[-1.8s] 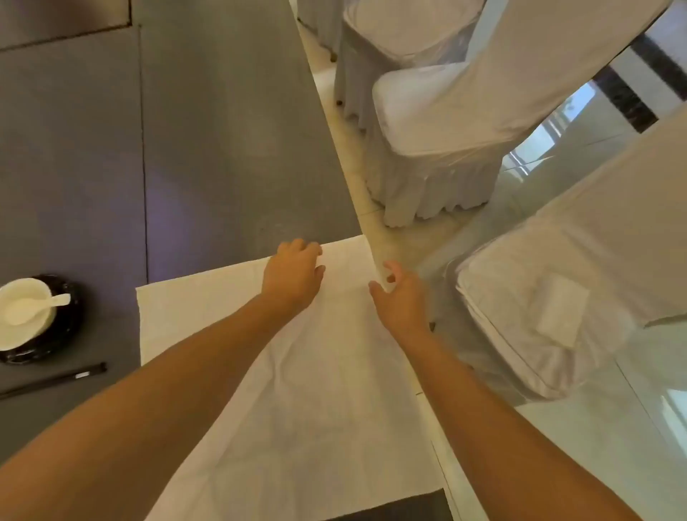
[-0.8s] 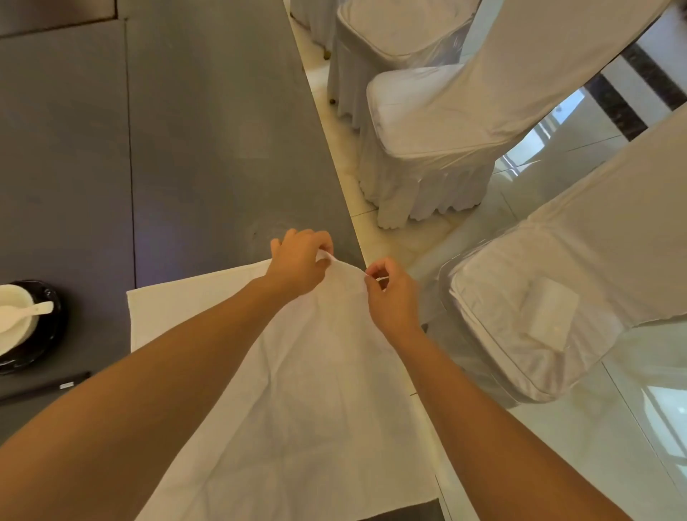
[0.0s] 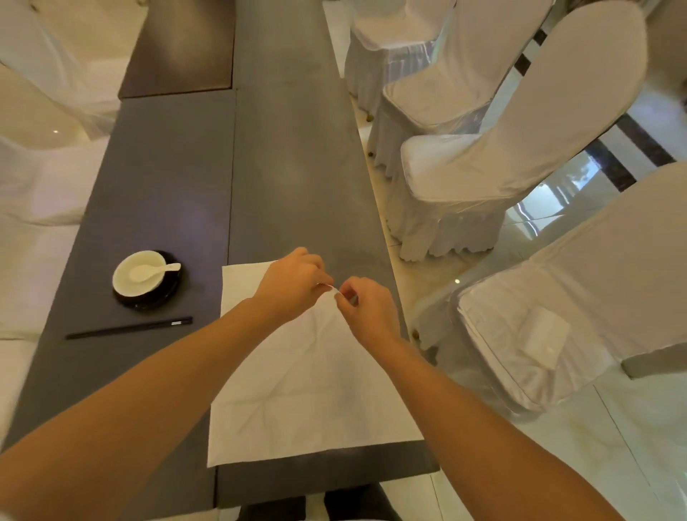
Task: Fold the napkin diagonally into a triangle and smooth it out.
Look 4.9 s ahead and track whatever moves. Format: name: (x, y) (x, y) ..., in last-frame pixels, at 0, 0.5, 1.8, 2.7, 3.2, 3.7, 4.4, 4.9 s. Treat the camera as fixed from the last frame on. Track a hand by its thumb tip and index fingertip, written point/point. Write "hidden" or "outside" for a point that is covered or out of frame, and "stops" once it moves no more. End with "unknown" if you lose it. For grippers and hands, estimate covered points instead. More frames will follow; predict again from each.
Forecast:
white cloth napkin: (306, 367) (302, 383) (280, 386) stops
left hand: (335, 282)/(337, 278) (284, 341)/(286, 335) (215, 442)/(213, 434) (215, 453)/(218, 447) (216, 427)/(216, 416) (217, 459)/(217, 462) (213, 462)/(211, 464) (210, 476)/(208, 469)
right hand: (336, 290)/(341, 297) (360, 332)/(356, 338) (399, 430)/(397, 415) (418, 441)/(424, 445) (416, 425)/(418, 419) (416, 433)/(414, 417) (416, 450)/(407, 426) (422, 449)/(423, 443)

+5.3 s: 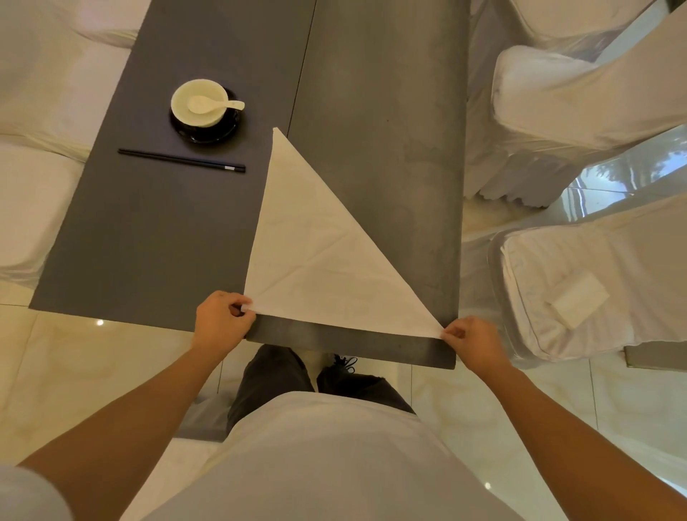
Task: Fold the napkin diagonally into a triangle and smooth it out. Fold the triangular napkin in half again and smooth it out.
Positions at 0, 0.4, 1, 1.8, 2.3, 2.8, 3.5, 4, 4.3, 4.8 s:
left hand: (250, 309)/(246, 301) (253, 305)/(240, 301) (247, 301)/(246, 308) (257, 303)/(252, 307) (258, 304)/(252, 311) (255, 305)/(251, 311) (254, 307)/(252, 312) (246, 305)/(254, 311) (247, 304)/(246, 322) (269, 239)/(258, 238)
right hand: (443, 332)/(446, 337) (448, 334)/(450, 336) (450, 336)/(447, 339) (449, 337)/(453, 331) (449, 334)/(450, 330) (459, 333)/(458, 352) (313, 285)/(306, 263) (277, 272)/(260, 245) (280, 232)/(268, 201) (289, 159)/(282, 138)

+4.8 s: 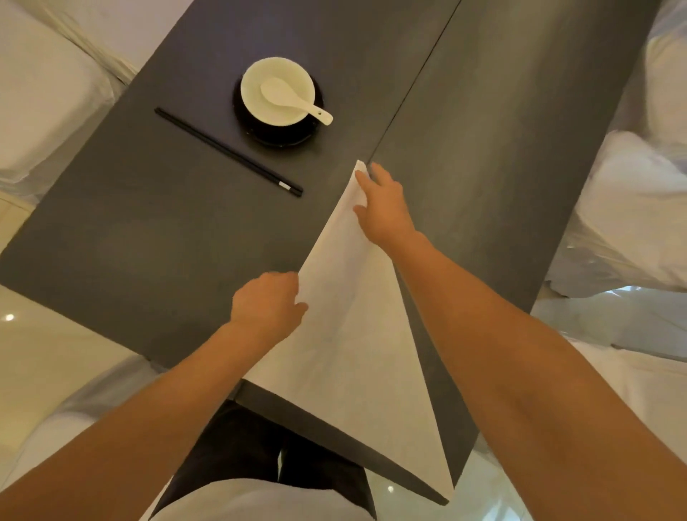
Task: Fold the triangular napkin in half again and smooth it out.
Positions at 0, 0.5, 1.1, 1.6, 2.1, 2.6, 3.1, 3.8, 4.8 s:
white cloth napkin: (352, 338) (352, 332) (346, 330) (347, 332) (344, 333) (345, 339) (352, 343) (349, 348) (353, 366)
left hand: (305, 301)/(291, 291) (364, 175)/(353, 173) (354, 167)/(352, 167) (359, 157)/(349, 161) (358, 158)/(348, 158) (376, 265)/(388, 234) (402, 263)/(404, 225) (386, 315)/(398, 278) (343, 390)/(347, 342)
right hand: (359, 205)/(360, 174) (367, 183)/(364, 179) (361, 178)/(358, 168) (362, 170)/(373, 190) (375, 271)/(390, 252) (377, 286)/(397, 260) (377, 339)/(409, 315) (387, 426)/(424, 397) (440, 489)/(458, 478)

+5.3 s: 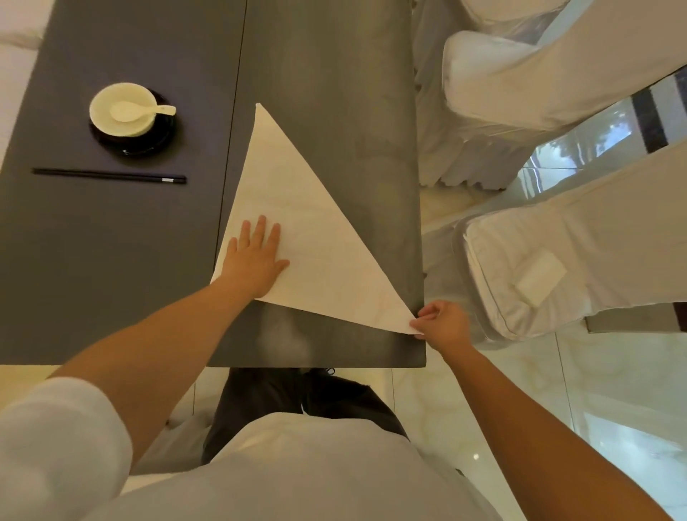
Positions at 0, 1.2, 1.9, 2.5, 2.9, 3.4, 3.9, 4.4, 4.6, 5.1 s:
white cloth napkin: (297, 243) (285, 231) (270, 187) (262, 191) (259, 190) (265, 198) (265, 208) (264, 205) stops
left hand: (285, 258)/(274, 223) (285, 308)/(274, 265) (236, 273)/(235, 276) (219, 288)/(216, 282) (214, 281)/(212, 279) (211, 282)/(214, 280) (220, 293)/(221, 294) (217, 296)/(217, 292) (216, 298)/(216, 292) (215, 292)/(217, 285)
right hand: (410, 320)/(419, 316) (404, 266)/(401, 266) (291, 83)/(295, 92) (263, 64)/(272, 83) (267, 82)/(268, 87) (258, 86)/(259, 95) (255, 115)/(258, 120) (243, 115)/(248, 117) (244, 114)/(250, 113) (248, 139)/(244, 127)

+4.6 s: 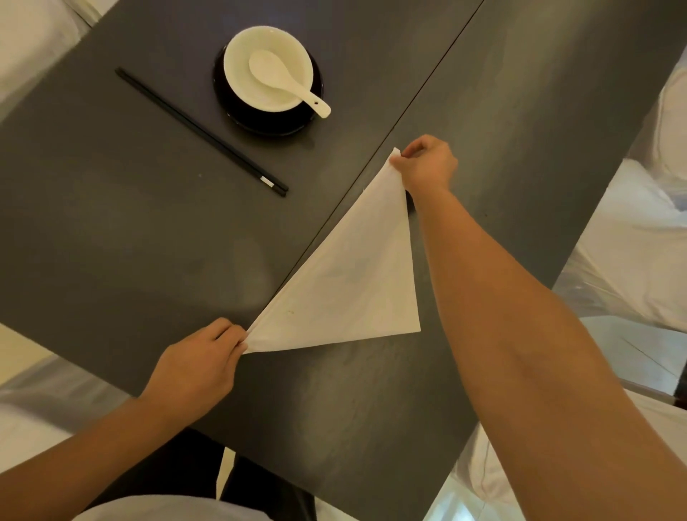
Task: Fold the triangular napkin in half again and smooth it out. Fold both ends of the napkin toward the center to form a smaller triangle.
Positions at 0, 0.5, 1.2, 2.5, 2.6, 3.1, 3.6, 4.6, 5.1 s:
left hand: (241, 353)/(244, 346) (244, 347)/(249, 335) (239, 356)/(243, 345) (319, 394)/(323, 351) (321, 400)/(318, 352) (321, 402)/(315, 353) (322, 402)/(317, 354) (409, 309)/(425, 276) (395, 242)/(409, 201)
right hand: (395, 152)/(403, 155) (386, 197)/(390, 175) (252, 402)/(249, 352) (325, 399)/(324, 356) (338, 391)/(340, 349) (369, 367)/(383, 326) (422, 337)/(437, 303) (397, 320)/(427, 298) (392, 320)/(428, 298)

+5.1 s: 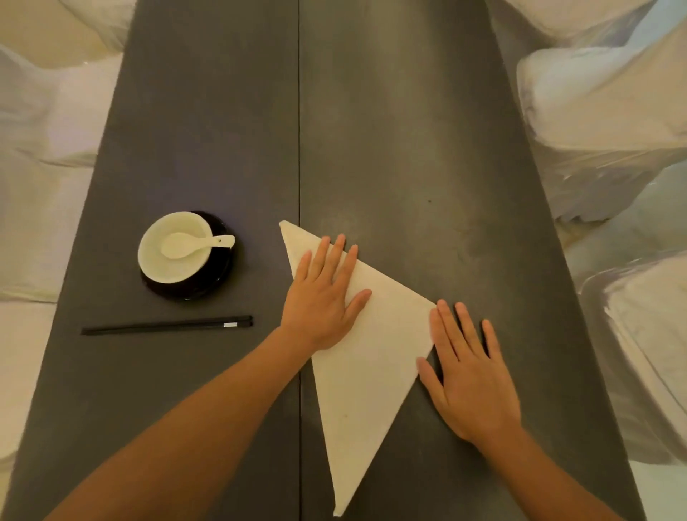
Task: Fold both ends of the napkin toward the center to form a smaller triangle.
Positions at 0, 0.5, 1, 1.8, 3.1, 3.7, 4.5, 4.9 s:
white cloth napkin: (354, 346) (357, 346) (353, 344) (391, 335) (393, 335) (397, 343) (408, 356) (404, 377)
left hand: (366, 287)/(353, 245) (335, 248)/(303, 216) (356, 323)/(330, 272) (392, 358)/(372, 304) (356, 229)/(352, 210) (366, 246)/(371, 242) (378, 392)/(384, 390) (376, 463)/(385, 462)
right hand: (421, 357)/(438, 310) (422, 355)/(438, 310) (418, 355)/(441, 307) (385, 324)/(392, 283) (383, 323)/(392, 281) (385, 323)/(391, 282) (466, 363)/(462, 327) (483, 363)/(464, 325)

